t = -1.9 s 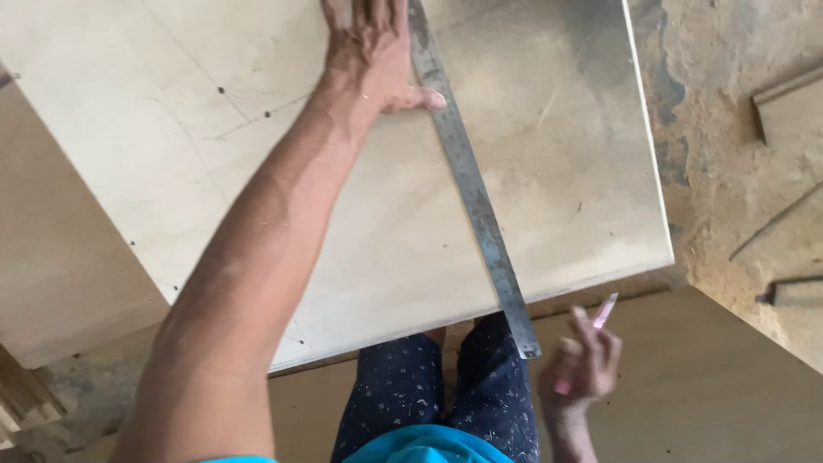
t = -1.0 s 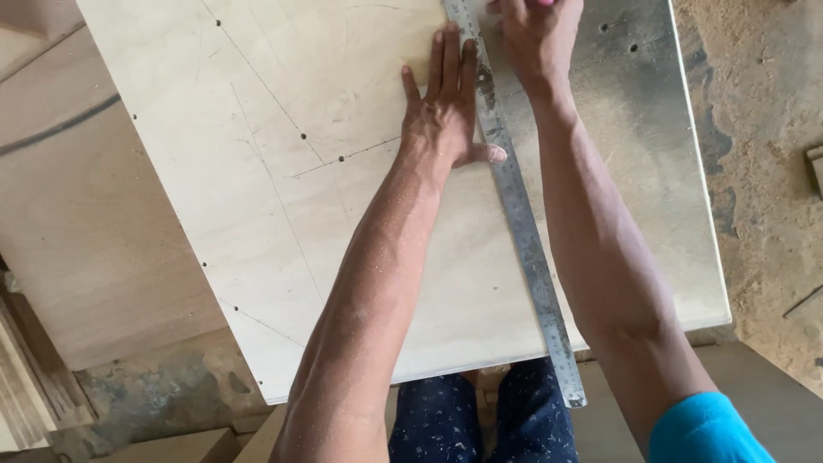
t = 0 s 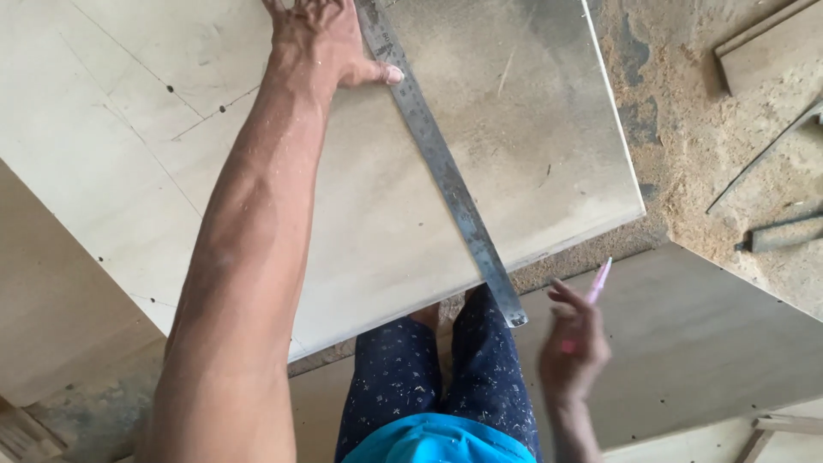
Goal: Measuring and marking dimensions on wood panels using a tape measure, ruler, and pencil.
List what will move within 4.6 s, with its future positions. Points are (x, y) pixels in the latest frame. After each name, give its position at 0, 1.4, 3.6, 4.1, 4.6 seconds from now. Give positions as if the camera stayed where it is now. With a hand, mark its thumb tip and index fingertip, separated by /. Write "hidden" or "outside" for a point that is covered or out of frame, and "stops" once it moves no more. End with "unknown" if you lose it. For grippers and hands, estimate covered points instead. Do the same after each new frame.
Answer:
long steel ruler: (438, 161) (336, 171) hidden (427, 85) (392, 111)
pink pencil: (589, 298) outside hidden outside outside
left hand: (399, 87)/outside (357, 150)/(316, 182) unknown
right hand: (560, 303)/(561, 289) outside unknown

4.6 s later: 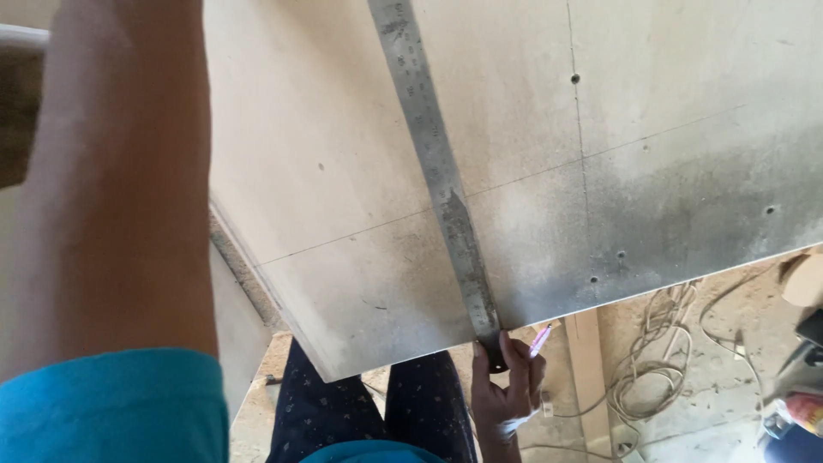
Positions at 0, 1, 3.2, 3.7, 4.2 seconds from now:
long steel ruler: (442, 180) (453, 187) (425, 154) (434, 175) (408, 132)
pink pencil: (539, 342) (533, 339) hidden (539, 302) (586, 284)
left hand: (401, 7)/outside (396, 37)/(375, 11) outside unknown

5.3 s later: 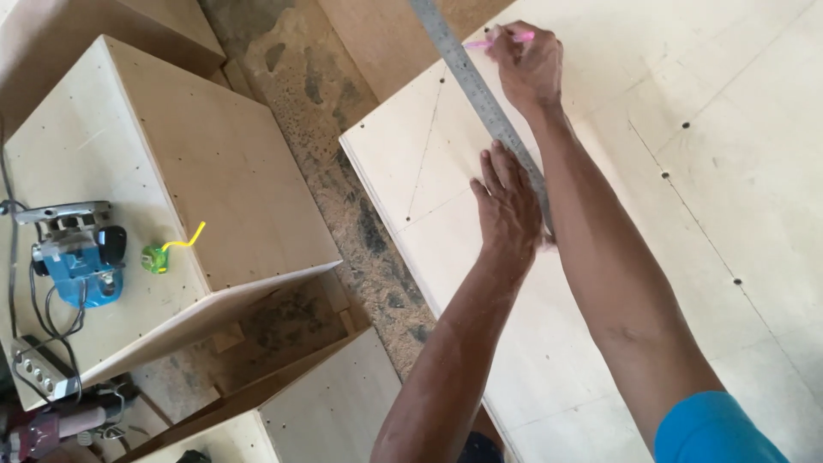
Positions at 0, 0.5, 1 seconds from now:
long steel ruler: (491, 116) (572, 290) (526, 335)
pink pencil: (502, 40) (640, 293) outside
left hand: (558, 252)/(507, 154) (540, 244)/(504, 141) (479, 255)/(442, 178)
right hand: (503, 25)/(493, 32) (634, 286)/(625, 284) outside

